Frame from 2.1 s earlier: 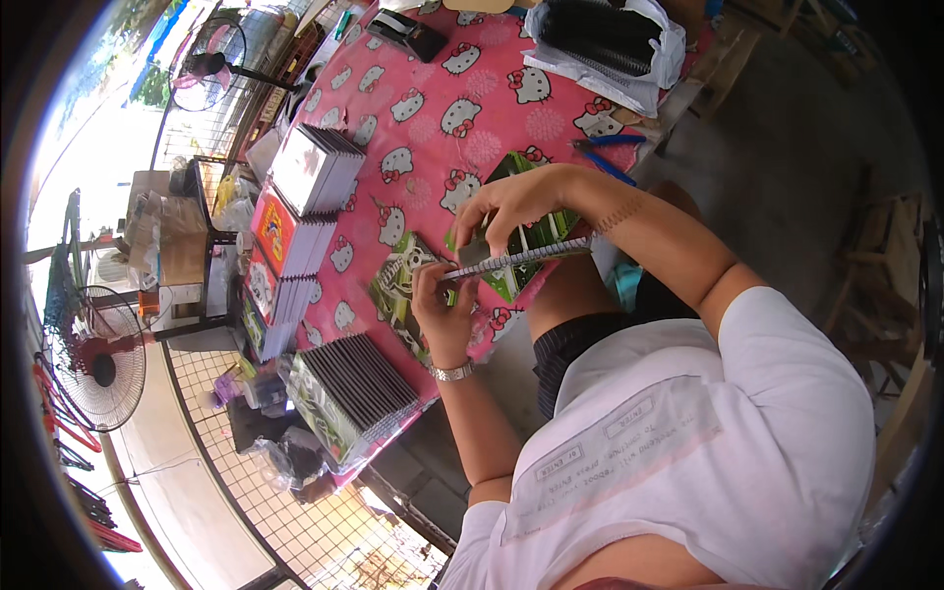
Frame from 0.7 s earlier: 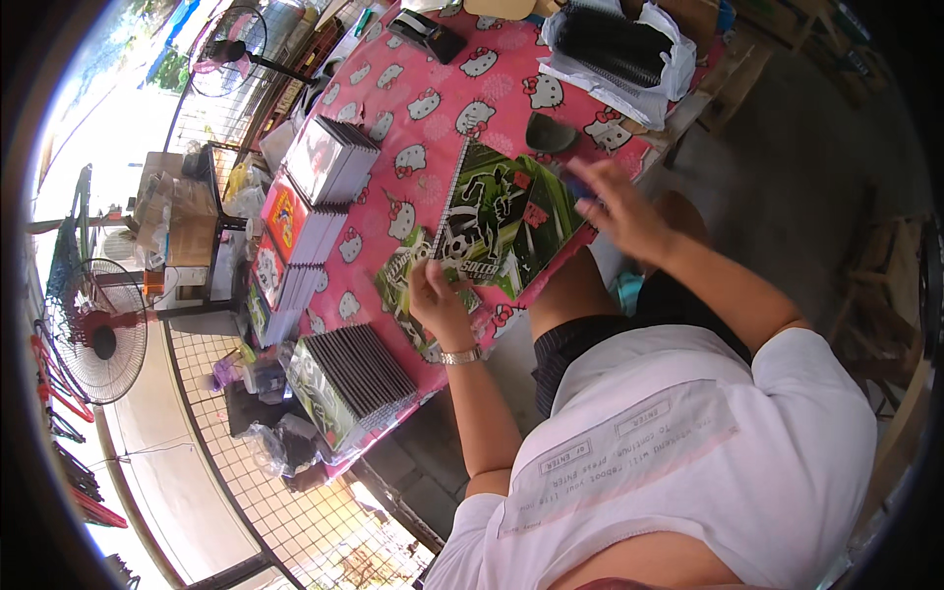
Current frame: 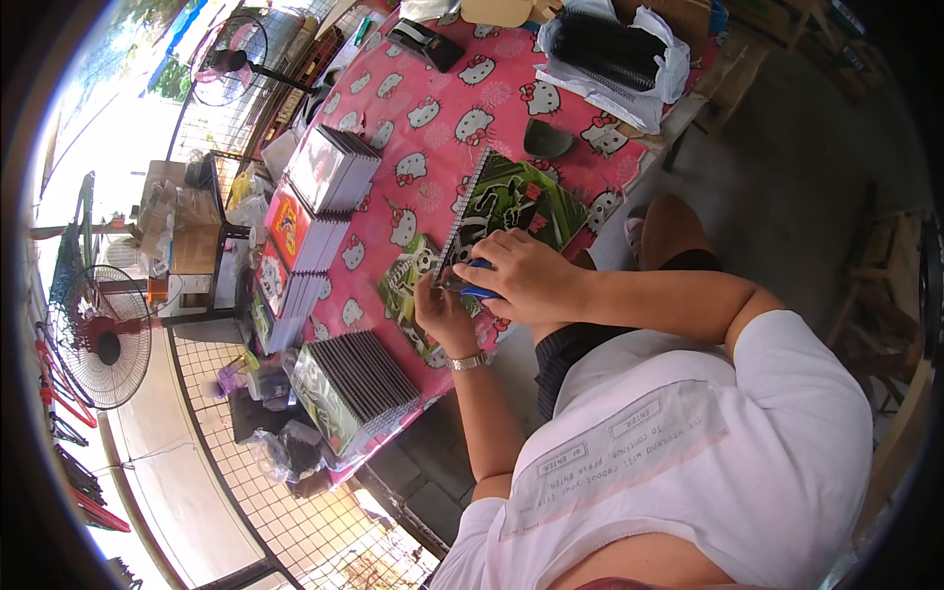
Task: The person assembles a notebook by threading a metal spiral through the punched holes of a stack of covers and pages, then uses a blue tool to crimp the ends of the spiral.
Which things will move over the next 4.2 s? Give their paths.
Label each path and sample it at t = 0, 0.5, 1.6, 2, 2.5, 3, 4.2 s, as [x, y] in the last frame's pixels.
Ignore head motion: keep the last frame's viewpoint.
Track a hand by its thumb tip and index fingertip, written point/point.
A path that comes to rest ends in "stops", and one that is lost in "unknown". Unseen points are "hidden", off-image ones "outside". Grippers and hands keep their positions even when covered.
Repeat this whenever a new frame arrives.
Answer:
blue-handled pliers: [472, 286] [583, 175] [609, 154] stops
dark curved rubber pad: [547, 140] [547, 140] [547, 140] [547, 140] [547, 140] [547, 140] [533, 223]
green soccer notebook: [512, 211] [421, 283] [426, 289] stops
green soccer notebook: [530, 227] [530, 227] [499, 234] [472, 241] [467, 239] [462, 241] [490, 251]
black metal spiral: hidden hidden [564, 80] [565, 214] [560, 214] [560, 216] [574, 251]
left hand: [445, 284]/[434, 270] [401, 328]/[393, 328] [486, 249]/[487, 231] [507, 234]/[500, 218] [510, 224]/[495, 217] [513, 223]/[510, 198] [525, 254]/[500, 236]
right hand: [486, 303]/[460, 270] [580, 187]/[577, 161] [550, 86]/[547, 81] [542, 215]/[527, 208] [535, 219]/[525, 207] [535, 211]/[527, 193] [545, 238]/[522, 228]

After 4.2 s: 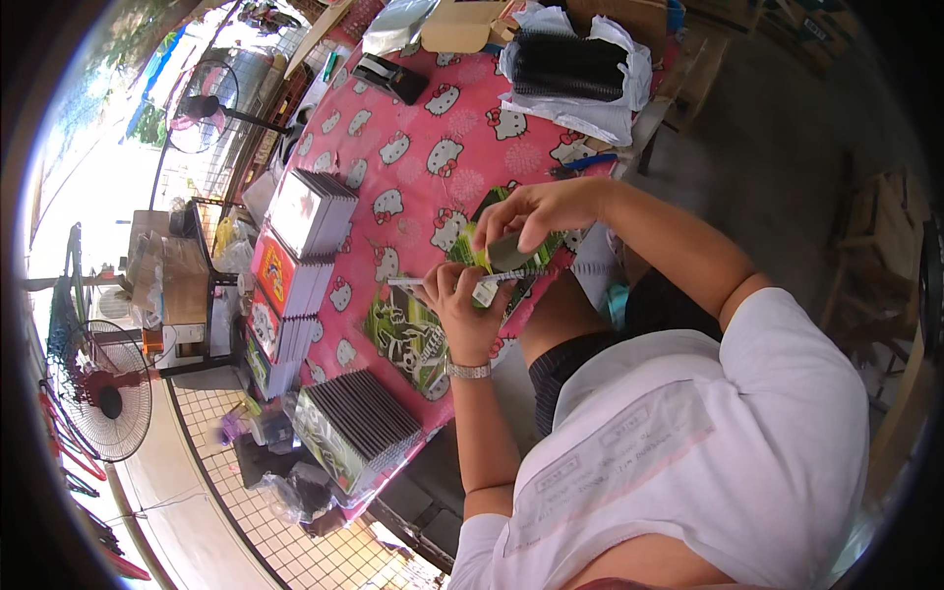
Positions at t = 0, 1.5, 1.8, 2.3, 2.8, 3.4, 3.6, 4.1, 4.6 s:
dark curved rubber pad: [509, 251] [491, 225] [489, 203] [487, 220] [480, 274] [463, 276] [471, 267] [450, 282] [435, 279]
green soccer notebook: [469, 283] [488, 279] [476, 289] [492, 286] [493, 294] [490, 287] stops
black metal spiral: [553, 271] [543, 259] [534, 270] [543, 264] [558, 274] [528, 264] [529, 264] [516, 271] [507, 275]
left hand: [506, 279]/[479, 265] [472, 286]/[449, 278] [479, 292]/[455, 285] [477, 301]/[454, 294] [475, 304]/[454, 299] [451, 310]/[430, 303] [455, 305]/[436, 301] [458, 301]/[439, 296] [457, 300]/[417, 288]
right hand: [523, 263]/[500, 255] [492, 237]/[484, 207] [496, 277]/[495, 256] [499, 266]/[491, 244] [503, 278]/[472, 272] [477, 277]/[444, 274] [485, 279]/[451, 275] [479, 282]/[445, 284] [461, 280]/[436, 282]

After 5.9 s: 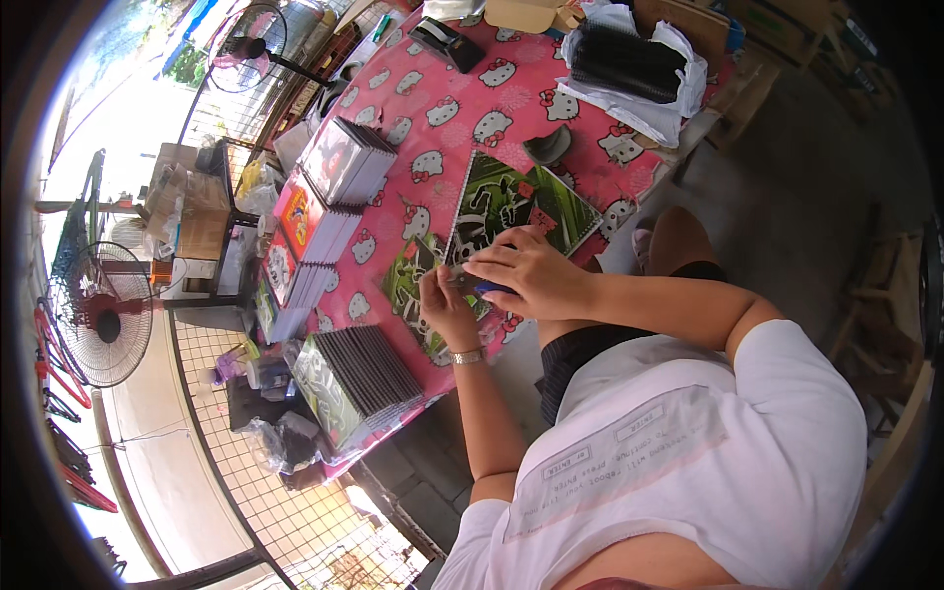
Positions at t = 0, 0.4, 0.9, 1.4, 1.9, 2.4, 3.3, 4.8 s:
blue-handled pliers: [487, 285] [477, 283] [474, 263] [592, 170] [611, 158] stops
green soccer notebook: [516, 211] [516, 210] [515, 211] [422, 309] [434, 301] stops
green soccer notebook: [551, 223] [551, 223] [551, 223] [551, 223] [563, 216] [568, 194] [560, 226] [560, 277]
black metal spiral: hidden hidden hidden hidden hidden [597, 94] [579, 220] hidden
left hand: [442, 269]/[444, 264] [441, 269]/[435, 263] [447, 283]/[441, 270] [363, 294]/[363, 282] [570, 257]/[565, 235] [500, 223]/[500, 203] [532, 234]/[528, 221] [531, 254]/[526, 241]
right hand: [494, 295]/[471, 268] [484, 294]/[466, 265] [476, 298]/[461, 271] [588, 176]/[585, 162] [616, 83]/[618, 78] [585, 87]/[577, 77] [569, 217]/[545, 219] [531, 169]/[539, 141]

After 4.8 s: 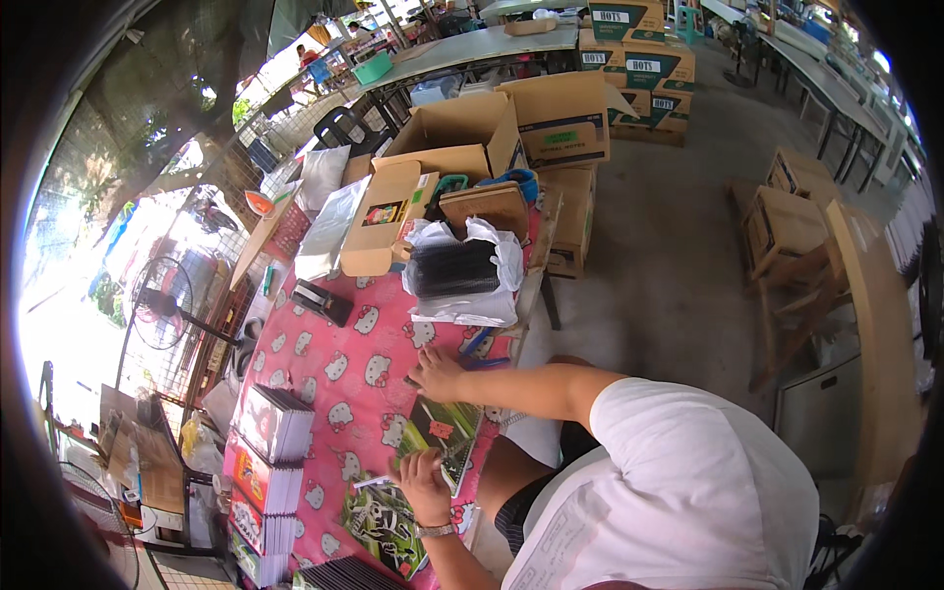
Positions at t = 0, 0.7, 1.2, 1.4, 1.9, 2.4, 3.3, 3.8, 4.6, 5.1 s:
blue-handled pliers: [478, 353] [478, 353] [478, 353] [478, 353] [478, 353] [478, 353] [478, 353] [478, 353] [478, 353] [482, 400]
dark curved rubber pad: hidden [448, 438] [448, 442] [445, 439] [438, 447] [430, 452] [414, 452] [393, 459] [405, 395] [412, 381]
green soccer notebook: [401, 476] [420, 466] [423, 467] [422, 468] [419, 466] [418, 468] [423, 461] [419, 460] [414, 450] [405, 445]
black metal spiral: hidden hidden [487, 441] [485, 445] [479, 449] [476, 449] [467, 445] [445, 447] [416, 444] [377, 439]
left hand: [440, 460]/[431, 453] [445, 459]/[426, 458] [453, 468]/[432, 462] [456, 467]/[434, 461] [458, 469]/[430, 460] [463, 465]/[428, 461] [431, 472]/[406, 466] [404, 481]/[388, 474] [390, 483]/[382, 476] [384, 485]/[381, 482]
right hand: [418, 394]/[415, 368] [445, 438]/[435, 437] [458, 446]/[430, 445] [468, 443]/[438, 449] [458, 441]/[429, 447] [452, 449]/[425, 455] [429, 456]/[409, 460] [406, 459]/[386, 463] [413, 409]/[395, 386] [475, 410]/[457, 382]

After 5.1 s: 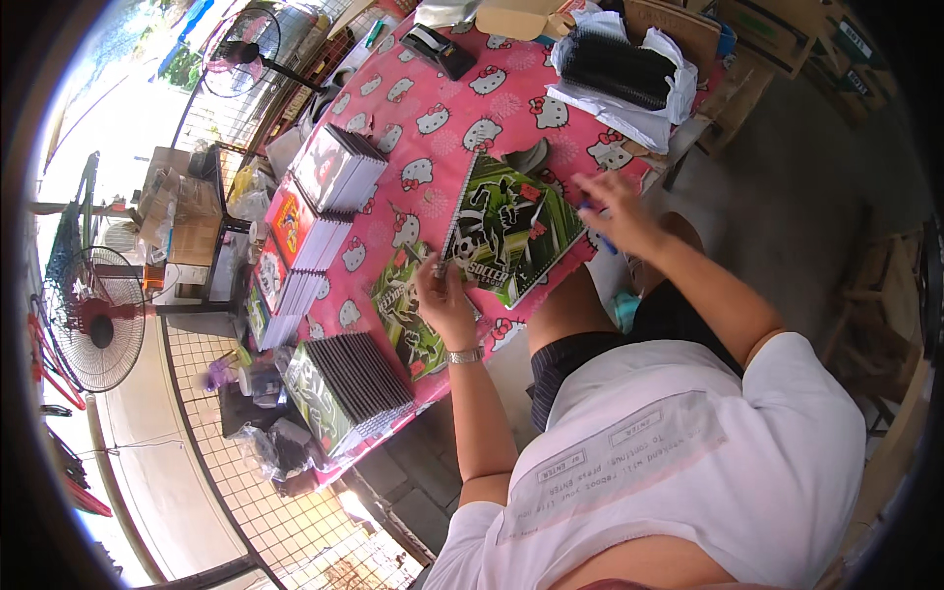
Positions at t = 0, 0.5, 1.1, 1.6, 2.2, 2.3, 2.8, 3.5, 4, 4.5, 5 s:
blue-handled pliers: [594, 215] [486, 292] [586, 181] [622, 170] stops
dark curved rubber pad: [528, 156] [528, 156] [528, 156] [528, 156] [528, 156] [528, 156] [528, 156] [528, 156] [528, 156] [507, 176] [549, 226]
green soccer notebook: [509, 229] [520, 218] [409, 298] [423, 300] stops
green soccer notebook: [527, 213] [527, 213] [527, 213] [550, 225] [532, 232] [524, 231] [491, 232] [488, 233] [480, 244] [491, 244] [526, 237]
black metal spiral: hidden hidden hidden hidden [602, 82] [603, 75] [590, 130] [560, 235] [564, 247] [581, 253] [599, 255]
left hand: [444, 264]/[441, 259] [458, 280]/[448, 268] [386, 347]/[379, 346] [540, 269]/[530, 256] [490, 252]/[490, 231] [492, 243]/[491, 225] [510, 233]/[508, 212] [512, 240]/[515, 220] [518, 250]/[514, 231] [514, 261]/[492, 246] [539, 261]/[520, 243]
right hand: [582, 222]/[577, 183] [492, 301]/[471, 276] [572, 194]/[572, 183] [608, 96]/[610, 90] [585, 53]/[569, 60] [583, 41]/[567, 50] [533, 236]/[523, 207] [548, 230]/[528, 220] [527, 237]/[517, 213] [507, 193]/[505, 164] [569, 248]/[535, 230]

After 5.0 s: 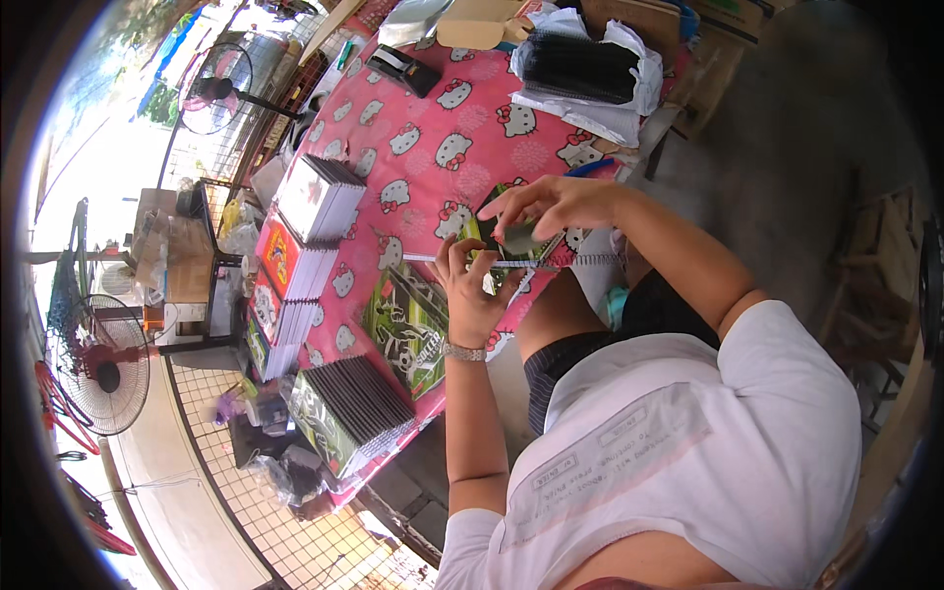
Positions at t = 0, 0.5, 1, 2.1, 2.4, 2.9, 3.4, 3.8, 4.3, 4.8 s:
blue-handled pliers: [590, 168] [590, 168] [590, 168] [590, 168] [590, 168] [590, 168] [579, 187] [574, 196] [471, 308] [461, 304]
dark curved rubber pad: [519, 237] [507, 253] [503, 249] [486, 244] [467, 248] [463, 255] [506, 167] [514, 164] stops
green soccer notebook: [475, 265] [475, 267] [479, 269] [498, 267] [503, 271] [503, 274] [495, 247] [491, 237] [493, 232] [497, 230]
black metal spiral: [575, 260] [570, 263] [555, 270] [544, 253] [538, 257] [526, 268] [477, 238] [452, 228] [460, 230] [465, 231]
left hand: [518, 271]/[497, 255] [514, 276]/[493, 255] [517, 274]/[480, 253] [458, 277]/[443, 261] [467, 283]/[451, 275] [463, 284]/[442, 271] [445, 280]/[433, 274] [434, 278]/[431, 276] [439, 289]/[442, 287] [449, 297]/[440, 288]
right hand: [543, 256]/[509, 241] [535, 259]/[499, 250] [522, 261]/[490, 253] [494, 252]/[462, 246] [487, 253]/[459, 249] [472, 260]/[446, 260] [503, 185]/[491, 156] [580, 213]/[571, 180] [485, 317]/[462, 284] [480, 311]/[459, 288]

